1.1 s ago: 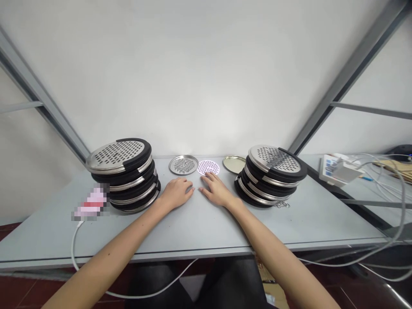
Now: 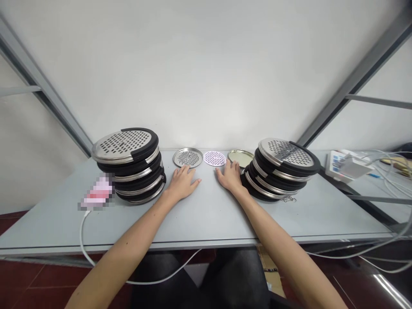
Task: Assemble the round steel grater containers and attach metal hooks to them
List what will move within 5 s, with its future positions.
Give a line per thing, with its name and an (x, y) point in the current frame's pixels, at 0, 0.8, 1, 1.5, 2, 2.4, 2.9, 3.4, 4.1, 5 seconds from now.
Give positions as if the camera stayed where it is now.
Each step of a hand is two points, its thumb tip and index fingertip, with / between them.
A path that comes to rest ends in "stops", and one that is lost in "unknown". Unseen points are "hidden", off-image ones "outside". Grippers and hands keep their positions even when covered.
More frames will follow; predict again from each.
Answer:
solid shiny steel round tray: (241, 158) (230, 159) (223, 158) (220, 155) (210, 168) (206, 181) (206, 185) (203, 184) (202, 182) hidden
pale pink perforated disc: (214, 158) (207, 158) (200, 160) stops
perforated steel grater lid: (188, 157) (182, 158) (176, 159) stops
left hand: (199, 179)/(195, 171) (197, 178)/(193, 173) (197, 178)/(192, 174) (200, 180)/(196, 172) (194, 174)/(197, 167) (190, 173)/(199, 169) (204, 198)/(200, 172) (198, 202)/(199, 171) (201, 195)/(196, 170) unknown
right hand: (218, 168)/(227, 160) (213, 172)/(215, 161) (214, 172)/(213, 163) (223, 164)/(219, 161) (223, 167)/(219, 168) (204, 196)/(198, 196) (209, 178)/(208, 169) (207, 192)/(203, 171) (210, 176)/(208, 166) (204, 169)/(204, 164)

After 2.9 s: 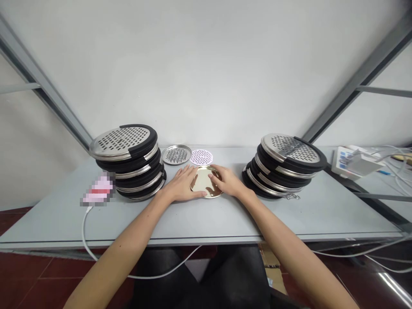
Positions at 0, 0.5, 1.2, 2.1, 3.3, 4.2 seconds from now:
right hand: (210, 175)/(209, 166) (208, 189)/(204, 167) (211, 173)/(209, 163) (205, 166)/(205, 161) (218, 161)/(218, 162) (222, 160)/(221, 161)

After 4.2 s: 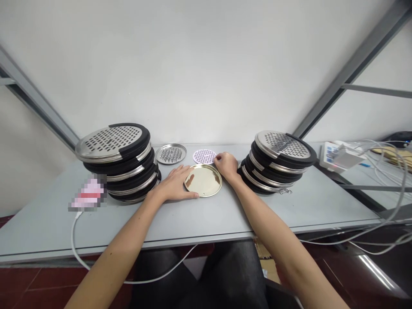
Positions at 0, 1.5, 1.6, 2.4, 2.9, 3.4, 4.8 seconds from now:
pale pink perforated disc: (204, 156) (202, 173) (202, 173) (201, 175) (199, 176) (202, 178) (199, 182)
left hand: (198, 198)/(195, 168) (194, 182)/(191, 173) (194, 184)/(191, 173) (195, 186)/(191, 177) (195, 186)/(190, 180) (190, 174)/(186, 168) (201, 195)/(197, 167)
right hand: (216, 158)/(215, 159) (216, 168)/(214, 170) (216, 169)/(214, 171) (213, 168)/(211, 171) (213, 172)/(211, 174) (213, 170)/(211, 171) (203, 181)/(199, 171)

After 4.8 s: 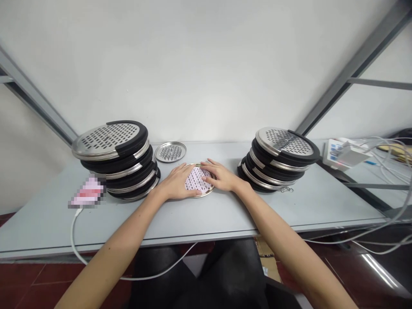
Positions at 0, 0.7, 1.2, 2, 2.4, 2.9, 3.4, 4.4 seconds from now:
left hand: (201, 193)/(196, 165) (201, 203)/(198, 164) stops
right hand: (202, 179)/(199, 169) (200, 175)/(198, 165) (199, 175)/(199, 166) (199, 173)/(197, 168) (200, 174)/(197, 169) (201, 174)/(199, 167) (205, 171)/(196, 169) (203, 168)/(199, 168)

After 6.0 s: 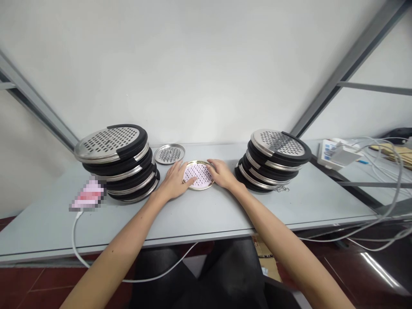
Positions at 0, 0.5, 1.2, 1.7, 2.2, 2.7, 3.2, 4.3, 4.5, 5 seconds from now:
perforated steel grater lid: (170, 154) (170, 154) (172, 159) (192, 156) (199, 155) (205, 155) (199, 161) (198, 174) stops
left hand: (195, 179)/(189, 163) (187, 170)/(181, 163) (176, 167)/(183, 166) (186, 168)/(193, 165) (189, 168)/(192, 160) (193, 176)/(182, 150) (190, 179)/(180, 147) (198, 190)/(190, 162) (195, 195)/(190, 165) (198, 192)/(191, 163)
right hand: (207, 166)/(206, 161) (213, 168)/(206, 165) (208, 168)/(205, 165) (210, 163)/(209, 152) (214, 159)/(212, 156) (215, 157)/(214, 153) (214, 154)/(213, 145) (202, 170)/(203, 160) (202, 171)/(201, 160) (200, 178)/(199, 164)

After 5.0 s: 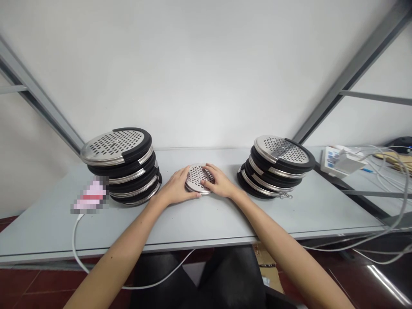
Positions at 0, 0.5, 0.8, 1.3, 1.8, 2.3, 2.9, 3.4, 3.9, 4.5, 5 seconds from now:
solid shiny steel round tray: (200, 183) (200, 184) (200, 177) (197, 169) (201, 166) (206, 168) (200, 171) (201, 174) (205, 176) (203, 174) (206, 172)
perforated steel grater lid: (200, 178) (200, 178) (201, 171) (198, 165) (202, 162) (206, 161) (200, 166) (200, 169) (202, 169) stops
left hand: (200, 196)/(193, 167) (199, 197)/(195, 171) (195, 181)/(192, 168) (190, 171)/(187, 159) (190, 170)/(191, 163) (192, 174)/(190, 159) (187, 173)/(191, 163) (190, 176)/(193, 165) (189, 180)/(193, 167) (181, 170)/(182, 159) (181, 154)/(174, 153)
right hand: (202, 182)/(202, 167) (202, 180)/(201, 168) (211, 166)/(205, 164) (211, 170)/(207, 163) (211, 168)/(212, 157) (212, 169)/(208, 166) (210, 171)/(208, 163) (214, 173)/(208, 165) (217, 174)/(209, 165) (216, 173)/(211, 166) (219, 174)/(213, 165)

